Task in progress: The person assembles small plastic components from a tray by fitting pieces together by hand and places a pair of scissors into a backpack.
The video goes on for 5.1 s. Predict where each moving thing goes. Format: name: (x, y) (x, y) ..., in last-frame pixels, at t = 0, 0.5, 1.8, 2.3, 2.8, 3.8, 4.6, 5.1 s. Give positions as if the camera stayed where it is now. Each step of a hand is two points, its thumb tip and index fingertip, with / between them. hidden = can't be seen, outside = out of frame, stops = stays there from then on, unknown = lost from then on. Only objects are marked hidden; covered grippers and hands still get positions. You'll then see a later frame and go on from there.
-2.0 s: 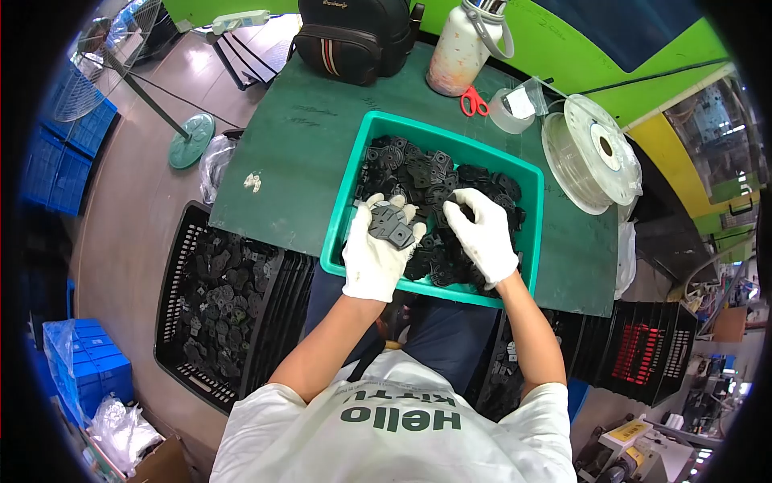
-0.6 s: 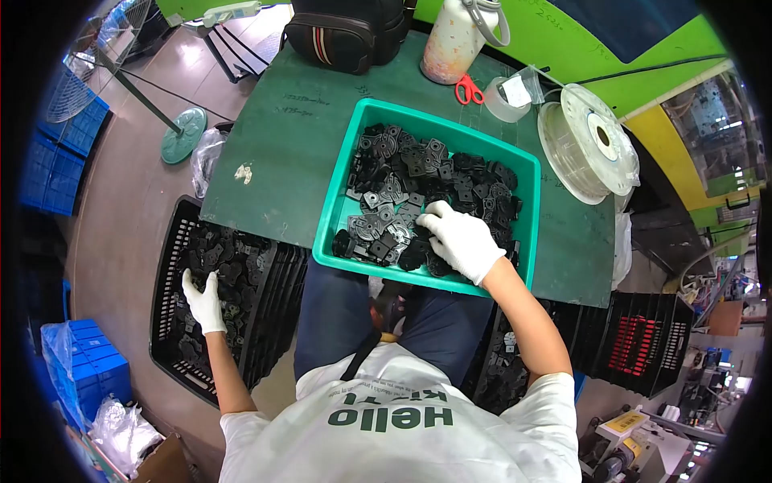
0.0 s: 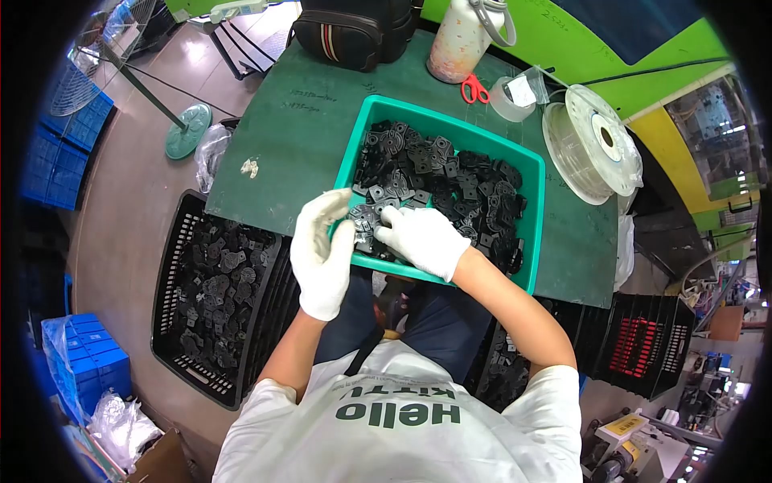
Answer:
small black plastic pieces: hidden (510, 224) (583, 311) hidden hidden hidden hidden hidden
stack of black plastic parts: hidden hidden hidden hidden (425, 211) (404, 187) (386, 182) (377, 192)
left hand: (347, 224)/(336, 193) (398, 226)/(401, 201) (417, 206)/(421, 198) (417, 213)/(416, 204) (412, 203)/(411, 195) (401, 203)/(402, 176) (386, 182)/(387, 167) (375, 186)/(374, 167)
right hand: (391, 240)/(382, 229) (521, 200)/(506, 202) (609, 291)/(606, 286) (573, 398)/(578, 403) (563, 299)/(566, 286) (466, 196)/(480, 184) (439, 210)/(442, 196) (418, 183)/(415, 156)

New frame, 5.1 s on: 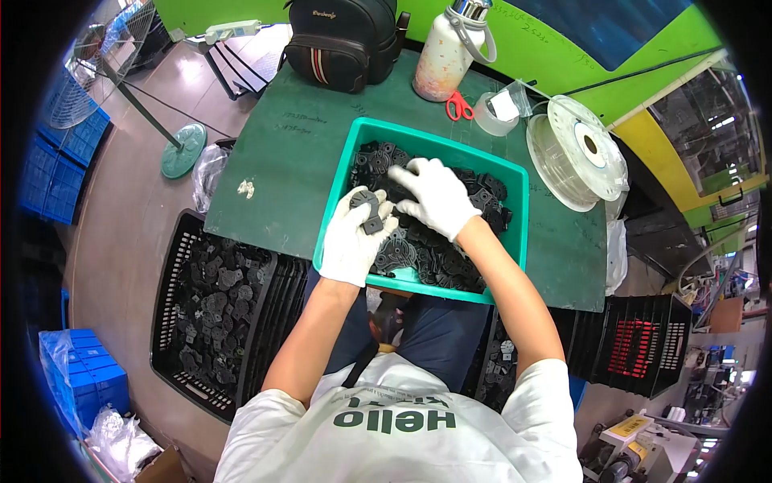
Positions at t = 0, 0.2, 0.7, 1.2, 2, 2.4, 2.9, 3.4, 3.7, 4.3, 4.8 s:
stack of black plastic parts: (367, 210) (367, 208) (369, 207) (366, 211) (375, 213) (373, 215) stops
round black plastic part with tab: hidden hidden (428, 193) (526, 335) hidden hidden hidden hidden hidden hidden hidden
round black plastic part with tab: hidden hidden hidden hidden hidden hidden (426, 193) (438, 182) hidden hidden hidden
left hand: (364, 204)/(363, 187) (357, 198)/(362, 186) (346, 193)/(364, 184) (366, 198)/(368, 188) (351, 192)/(375, 191) (356, 195)/(367, 187) (362, 200)/(366, 188) (360, 199)/(369, 190) (364, 195)/(371, 188) (369, 203)/(368, 189) (370, 204)/(368, 190)
right hand: (405, 200)/(401, 175) (421, 189)/(417, 175) (449, 204)/(441, 192) (536, 328)/(532, 327) (428, 171)/(419, 160) (401, 222)/(394, 188) (432, 204)/(428, 189) (456, 183)/(443, 178) (395, 214)/(391, 214) (429, 201)/(429, 186) (431, 178)/(428, 170)

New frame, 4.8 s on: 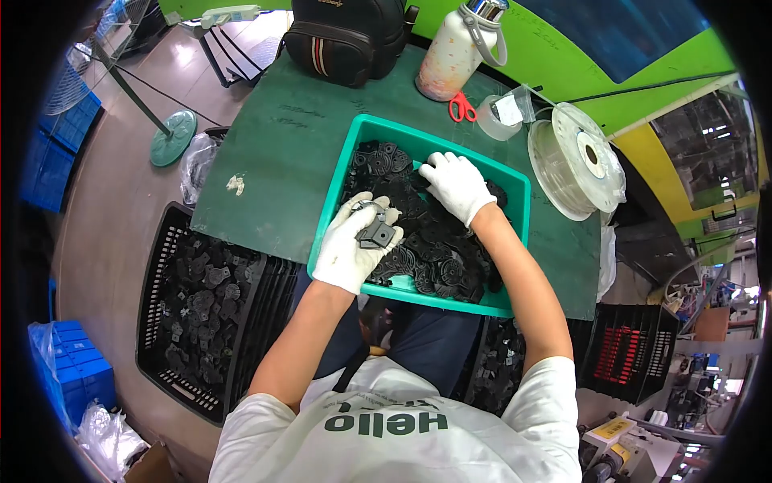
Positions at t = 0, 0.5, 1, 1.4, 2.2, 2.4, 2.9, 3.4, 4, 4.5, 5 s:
round black plastic part with tab: hidden (437, 211) (439, 231) hidden hidden hidden hidden hidden hidden hidden hidden
right hand: (432, 182)/(429, 174) (439, 202)/(435, 198) (442, 221)/(442, 213) (515, 359)/(514, 360) (401, 206)/(413, 191) (403, 203)/(414, 189) (509, 366)/(508, 356) (485, 245)/(491, 232) (513, 195)/(487, 185) (430, 186)/(422, 172) (522, 253)/(519, 241)

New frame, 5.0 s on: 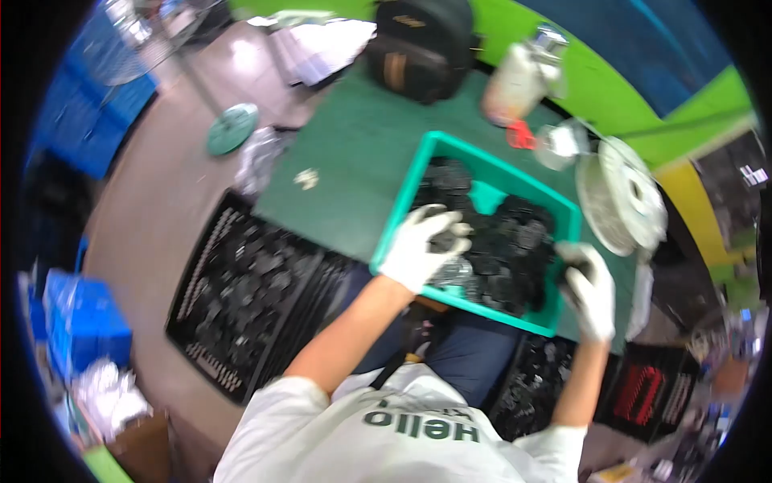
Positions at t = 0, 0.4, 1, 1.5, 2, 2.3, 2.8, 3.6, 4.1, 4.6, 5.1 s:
stack of black plastic parts: (442, 233) (436, 235) (260, 299) hidden hidden hidden hidden hidden hidden hidden hidden
stack of black plastic parts: hidden hidden hidden hidden (456, 264) (421, 248) stops
round black plastic part with tab: hidden hidden hidden hidden hidden hidden hidden hidden hidden (493, 234) (516, 242)
left hand: (448, 224)/(445, 209) (430, 218)/(436, 205) (259, 290)/(258, 283) (239, 291)/(228, 283) (474, 272)/(449, 227) (422, 231)/(418, 213) (409, 224)/(422, 212) (388, 216)/(427, 210) (407, 224)/(424, 213) stops
right hand: (567, 271)/(565, 261) (530, 395)/(536, 394) (554, 367)/(542, 371) (491, 241)/(487, 230) (467, 293)/(471, 278) (522, 217)/(527, 201) (511, 222)/(512, 211) (549, 382)/(544, 379) (537, 363)/(533, 361) (497, 245)/(494, 229) (520, 225)/(514, 224)

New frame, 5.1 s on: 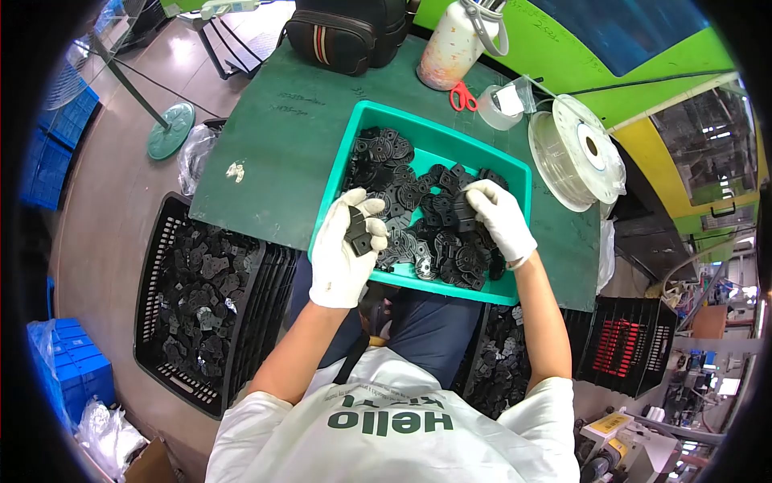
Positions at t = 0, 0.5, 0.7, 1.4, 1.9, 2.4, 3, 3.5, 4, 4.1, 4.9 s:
stack of black plastic parts: (356, 231) (356, 231) (353, 231) (276, 249) (318, 240) (349, 228) (345, 222) (355, 219) (361, 221) stops
round black plastic part with tab: (464, 210) (497, 356) hidden hidden hidden hidden hidden hidden hidden hidden hidden
round black plastic part with tab: hidden hidden hidden hidden (418, 201) (435, 195) hidden hidden hidden hidden hidden
round black plastic part with tab: hidden hidden hidden hidden hidden hidden hidden (444, 215) (437, 207) (426, 203) hidden
left hand: (337, 204)/(359, 191) (335, 203)/(359, 192) (332, 203)/(356, 192) (250, 224)/(271, 207) (295, 214)/(319, 199) (315, 202)/(353, 191) (345, 212)/(333, 189) (351, 212)/(347, 186) (356, 205)/(356, 187) (364, 206)/(361, 187) (359, 211)/(359, 193)
right hand: (468, 192)/(461, 191) (496, 348)/(492, 347) (498, 359)/(501, 353) (361, 247)/(338, 240) (423, 211)/(420, 204) (457, 200)/(436, 203) (385, 237)/(375, 208) (437, 216)/(427, 193) (448, 192)/(430, 181) (435, 186)/(420, 178) (413, 214)/(415, 190)

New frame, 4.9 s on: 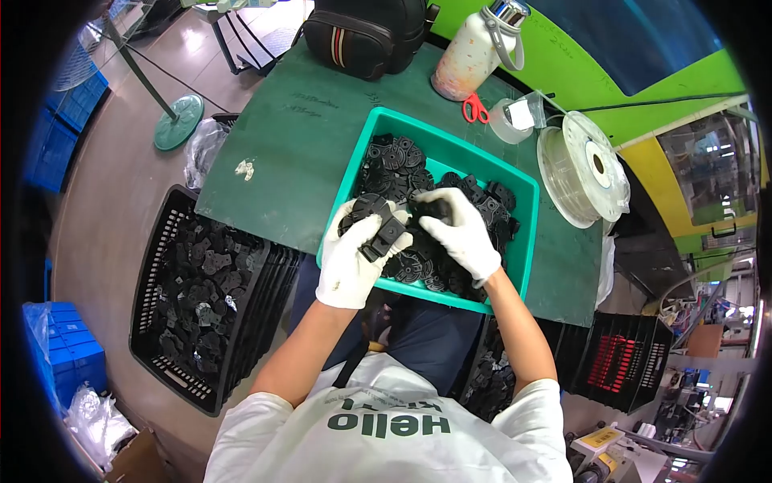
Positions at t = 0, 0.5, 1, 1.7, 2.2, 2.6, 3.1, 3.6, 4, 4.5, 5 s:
stack of black plastic parts: (374, 226) (381, 225) (377, 224) (382, 221) (374, 222) (367, 222) (326, 232) (348, 232) (201, 247) hidden hidden
round black plastic part with tab: (432, 211) (458, 211) hidden hidden hidden hidden hidden hidden hidden hidden hidden
left hand: (372, 218)/(372, 200) (376, 223)/(372, 193) (371, 215)/(370, 194) (372, 218)/(369, 191) (370, 214)/(363, 188) (362, 208)/(359, 189) (317, 223)/(312, 201) (364, 236)/(342, 202) (198, 247)/(192, 230) (194, 254)/(177, 252) (371, 254)/(346, 208)
right hand: (423, 224)/(427, 200) (459, 217)/(464, 198) (494, 375)/(502, 365) (420, 216)/(434, 198) (424, 204)/(419, 192) (404, 214)/(413, 196) (391, 233)/(396, 215) (385, 248)/(384, 240) (420, 206)/(421, 184) (396, 217)/(413, 195) (406, 248)/(408, 228)

